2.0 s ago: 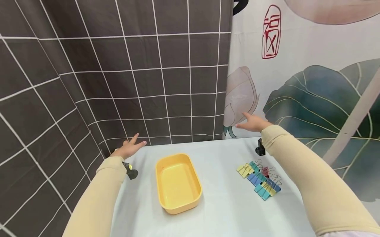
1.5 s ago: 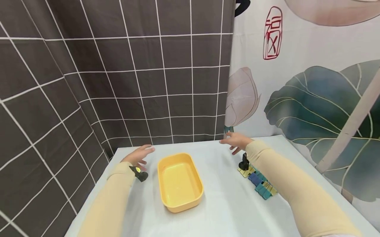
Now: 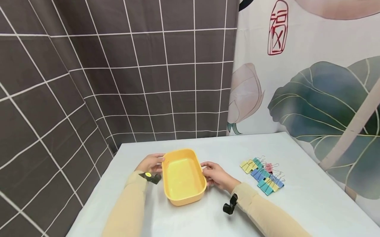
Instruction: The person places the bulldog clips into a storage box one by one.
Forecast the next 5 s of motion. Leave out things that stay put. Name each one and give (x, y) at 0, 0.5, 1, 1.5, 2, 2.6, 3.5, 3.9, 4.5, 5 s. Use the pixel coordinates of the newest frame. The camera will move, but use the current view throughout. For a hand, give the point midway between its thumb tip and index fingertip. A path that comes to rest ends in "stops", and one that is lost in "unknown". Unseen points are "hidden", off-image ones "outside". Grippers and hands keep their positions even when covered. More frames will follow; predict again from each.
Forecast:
yellow storage box: (183, 176) (196, 173) (207, 168) stops
left hand: (168, 158) (180, 154) (192, 150) (192, 156) (191, 161) stops
right hand: (203, 171) (216, 170) (227, 167) (228, 166) (228, 166) (239, 152) (272, 148) (268, 154) (269, 156) (272, 152)

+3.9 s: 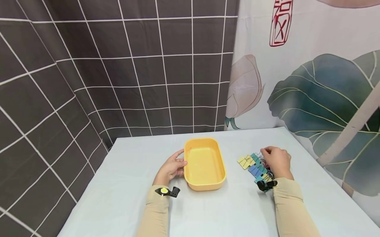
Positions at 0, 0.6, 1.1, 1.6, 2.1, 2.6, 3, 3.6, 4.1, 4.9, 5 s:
teal bulldog clip: (255, 158) (256, 158) (259, 154) (261, 151) (258, 148) (255, 147) (248, 146) (239, 146) (229, 144) (209, 143) (206, 143)
right hand: (267, 151) (267, 152) (270, 148) (273, 146) (270, 143) (267, 140) (261, 139) (250, 138) (238, 135) (213, 134) (210, 135)

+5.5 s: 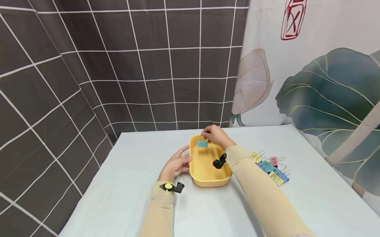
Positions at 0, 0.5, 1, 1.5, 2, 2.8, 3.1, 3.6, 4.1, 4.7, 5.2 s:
teal bulldog clip: (202, 144) (199, 150) stops
right hand: (205, 136) (202, 141) (200, 143) (200, 144) (201, 143) (225, 129) (244, 129) (264, 136) (284, 144) (293, 153) (289, 160)

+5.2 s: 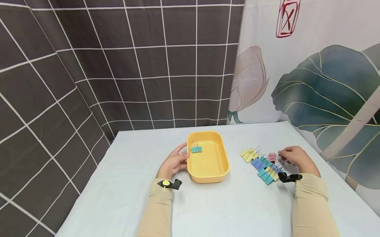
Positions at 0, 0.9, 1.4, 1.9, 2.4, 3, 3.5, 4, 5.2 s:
pink bulldog clip: (272, 157) (273, 154) (273, 150) (274, 149) (271, 147) (254, 138) (235, 132) (216, 139) (198, 160)
right hand: (285, 156) (287, 152) (286, 151) (286, 150) (285, 141) (265, 130) (243, 122) (219, 127) (197, 151)

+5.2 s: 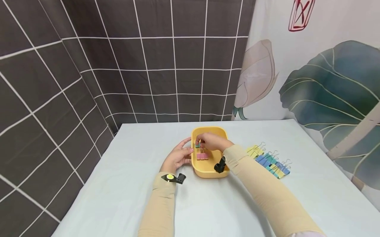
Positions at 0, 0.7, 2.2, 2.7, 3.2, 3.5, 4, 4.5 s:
right hand: (202, 147) (201, 145) (253, 133) (289, 144) (292, 157) (292, 161) (293, 162) (298, 159)

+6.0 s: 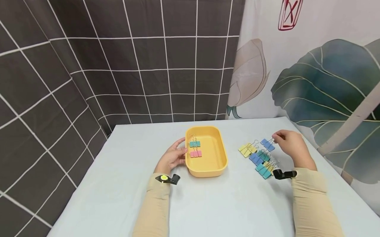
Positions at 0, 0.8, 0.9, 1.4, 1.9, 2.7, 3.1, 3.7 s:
blue bulldog clip: (268, 145) (237, 142) (234, 142) (219, 145) (206, 152) (199, 164) stops
right hand: (276, 136) (244, 132) (241, 132) (224, 136) (210, 144) (199, 155) stops

